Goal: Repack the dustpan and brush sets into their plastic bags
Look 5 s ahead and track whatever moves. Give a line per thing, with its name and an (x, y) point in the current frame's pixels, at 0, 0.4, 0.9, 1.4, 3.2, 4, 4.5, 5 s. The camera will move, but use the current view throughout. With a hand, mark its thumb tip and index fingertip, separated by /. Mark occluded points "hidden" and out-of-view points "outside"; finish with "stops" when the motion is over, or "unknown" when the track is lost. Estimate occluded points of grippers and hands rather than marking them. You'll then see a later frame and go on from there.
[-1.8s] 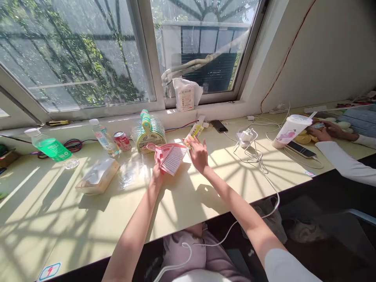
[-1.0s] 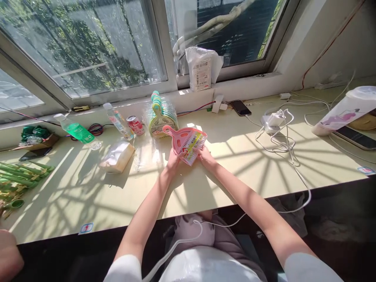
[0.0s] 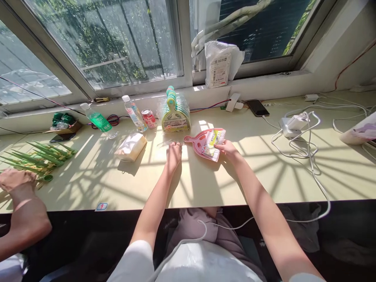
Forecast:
pink dustpan and brush set: (207, 144) (200, 148) (195, 148) (199, 138) (205, 134) (204, 133) (195, 135) (194, 135)
printed paper label card: (211, 143) (205, 148) (197, 149) (205, 140) (210, 139) (208, 138) (199, 139) (197, 139)
clear plastic bag: (162, 147) (166, 148) (174, 144) (192, 133) (203, 134) (204, 134) (196, 138) (195, 136)
right hand: (210, 146)/(214, 141) (204, 149)/(206, 144) (196, 151)/(198, 147) (202, 142)/(204, 141) (207, 141)/(210, 142) stops

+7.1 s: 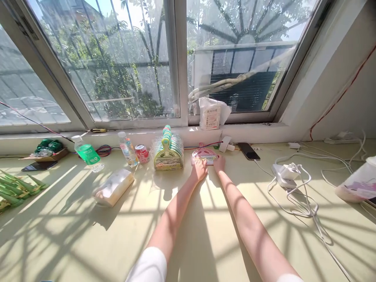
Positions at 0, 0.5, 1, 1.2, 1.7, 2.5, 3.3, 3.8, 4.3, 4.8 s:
lime green dustpan: (167, 158) (167, 158) (167, 158) (167, 160) (170, 163) (193, 183) (189, 195) (190, 200) (205, 179) (191, 191)
lime green hand brush: (167, 159) (167, 159) (167, 159) (167, 162) (170, 164) (193, 183) (190, 197) (191, 202) (206, 181) (192, 195)
printed paper label card: (168, 164) (168, 164) (168, 164) (168, 164) (172, 167) (199, 188) (199, 198) (200, 202) (212, 186) (247, 179)
clear plastic bag: (167, 159) (167, 159) (167, 159) (167, 159) (171, 161) (195, 183) (187, 192) (182, 196) (154, 167) (149, 184)
left hand: (206, 169)/(208, 164) (197, 164)/(202, 159) (156, 163)/(154, 164) (158, 164)/(154, 164) (162, 168)/(159, 167) (189, 186)/(188, 182) (173, 178)/(170, 175) (171, 182)/(171, 183) (155, 174)/(150, 167) (184, 185)/(182, 182)
right hand: (211, 157)/(210, 154) (212, 184)/(204, 177) (211, 188)/(204, 185) (210, 187)/(204, 188) (212, 186)/(207, 188) (201, 187)/(203, 185) (198, 200)/(198, 188) (201, 202)/(199, 189) (212, 187)/(214, 180) (239, 172)/(234, 183)

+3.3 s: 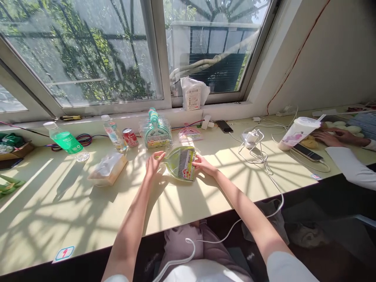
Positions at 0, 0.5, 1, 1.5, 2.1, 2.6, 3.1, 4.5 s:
lime green dustpan: (182, 163) (182, 166) (192, 149) (182, 161) (181, 164) (188, 168) hidden (191, 173)
lime green hand brush: (183, 163) (184, 166) (193, 149) (183, 161) (181, 166) (193, 160) (219, 174) (194, 174)
printed paper label card: (190, 164) (191, 167) (199, 153) (224, 145) (229, 154) stops
clear plastic bag: (179, 164) (175, 168) (146, 147) (143, 162) stops
left hand: (165, 153)/(163, 152) (165, 156)/(164, 158) (150, 151)/(143, 146) (176, 156)/(174, 156) (174, 158)/(178, 158) (175, 157)/(177, 159) unknown
right hand: (190, 165)/(188, 158) (192, 166)/(189, 158) (199, 154)/(200, 150) (218, 141)/(215, 150) (181, 159)/(182, 159) (189, 152)/(192, 156) (214, 164)/(215, 164) (183, 166)/(184, 165)

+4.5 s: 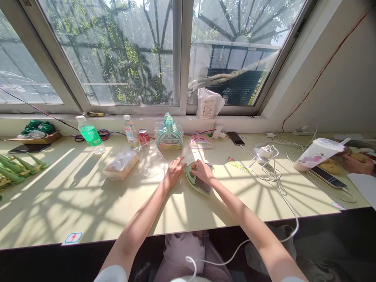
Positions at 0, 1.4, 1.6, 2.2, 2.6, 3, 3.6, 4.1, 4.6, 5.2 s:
lime green dustpan: (199, 180) (190, 166) (186, 164) (186, 166) (185, 165) (188, 165) (187, 163) (186, 162) (190, 162) (192, 168)
lime green hand brush: (201, 181) (190, 168) (187, 166) (187, 168) (184, 166) (187, 166) (187, 164) (186, 162) (190, 162) (192, 168)
printed paper label card: (240, 166) (240, 165) (231, 167) (211, 185) (186, 168) (191, 170) (192, 169) (191, 165) (194, 164) (195, 168)
left hand: (179, 170)/(187, 167) (185, 167)/(182, 164) (182, 165)/(178, 163) (182, 163)/(180, 163) (184, 162)/(184, 162) (190, 169)/(187, 157) (188, 166)/(185, 155) (187, 166)/(184, 155) (170, 167)/(172, 166) (167, 163)/(167, 164)
right hand: (192, 171)/(192, 171) (219, 157)/(220, 156) (221, 171)/(219, 169) (212, 180)/(210, 178) (191, 163)/(192, 155) (194, 166)/(200, 158) (191, 166)/(191, 163) (190, 166)/(191, 165) (194, 164)/(196, 164) (197, 168)/(198, 166)

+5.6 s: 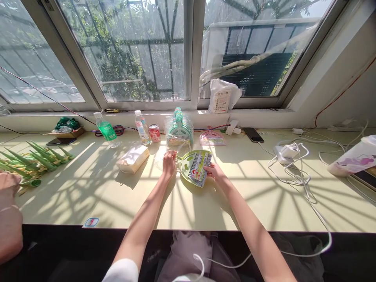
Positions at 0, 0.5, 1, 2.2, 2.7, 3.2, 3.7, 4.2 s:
lime green dustpan: (195, 168) (195, 166) (199, 154) (202, 148) (202, 153) (202, 152) (203, 153) (206, 153)
lime green hand brush: (196, 168) (195, 166) (199, 155) (202, 150) (202, 153) (202, 153) (203, 154) (206, 154)
printed paper label card: (200, 167) (199, 166) (202, 158) (207, 157) stops
clear plastic bag: (171, 157) (181, 154) (193, 147) (202, 148) (202, 151) (202, 152) (202, 153) (205, 155)
left hand: (177, 153)/(179, 154) (187, 156)/(186, 155) (190, 152)/(192, 152) (198, 160)/(182, 147) (195, 160)/(182, 151) (196, 159)/(185, 150) (195, 158)/(185, 151) (197, 154)/(197, 151)
right hand: (200, 167)/(202, 164) (198, 166)/(201, 164) (202, 161)/(204, 161) (205, 158)/(206, 158) (203, 160)/(206, 160) (204, 162)/(207, 160) (203, 163)/(206, 161) (207, 161)/(211, 159)

